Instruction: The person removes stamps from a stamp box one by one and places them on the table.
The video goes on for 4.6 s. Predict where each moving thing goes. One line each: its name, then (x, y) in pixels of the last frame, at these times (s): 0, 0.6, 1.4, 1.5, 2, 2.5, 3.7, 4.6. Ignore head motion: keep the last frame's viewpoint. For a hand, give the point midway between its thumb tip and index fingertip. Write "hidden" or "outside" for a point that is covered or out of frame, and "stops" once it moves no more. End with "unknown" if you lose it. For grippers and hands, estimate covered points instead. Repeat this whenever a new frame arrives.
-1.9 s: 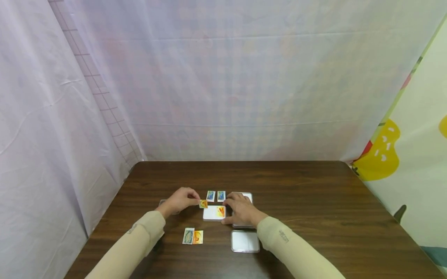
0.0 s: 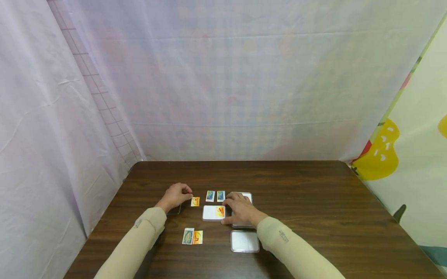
left hand: (199, 193) (204, 192) (216, 197) (217, 198) (222, 203) stops

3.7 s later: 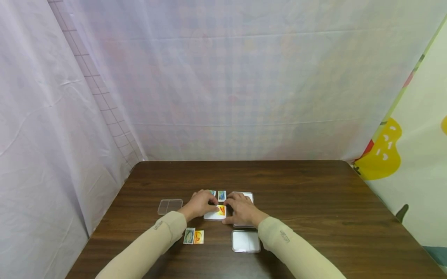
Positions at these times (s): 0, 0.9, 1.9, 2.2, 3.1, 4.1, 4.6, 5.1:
orange and yellow stamp: (221, 210) (222, 211) (215, 203) (209, 201) (195, 210) stops
left hand: (225, 206) (224, 204) (218, 198) (212, 197) (198, 206) (199, 205) (196, 201) (187, 201)

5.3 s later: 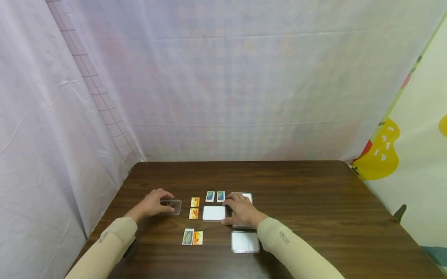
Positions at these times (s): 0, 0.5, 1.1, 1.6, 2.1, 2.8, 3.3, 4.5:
clear plastic box lid: (170, 207) (170, 207) (170, 207) (170, 205) (176, 203) (193, 200) (211, 203) (214, 210)
left hand: (181, 203) (174, 205) (173, 206) (173, 205) (179, 201) (197, 199) (209, 202) (214, 207)
right hand: (229, 211) (229, 211) (229, 211) (228, 210) (229, 205) (229, 200) (226, 200) (226, 207)

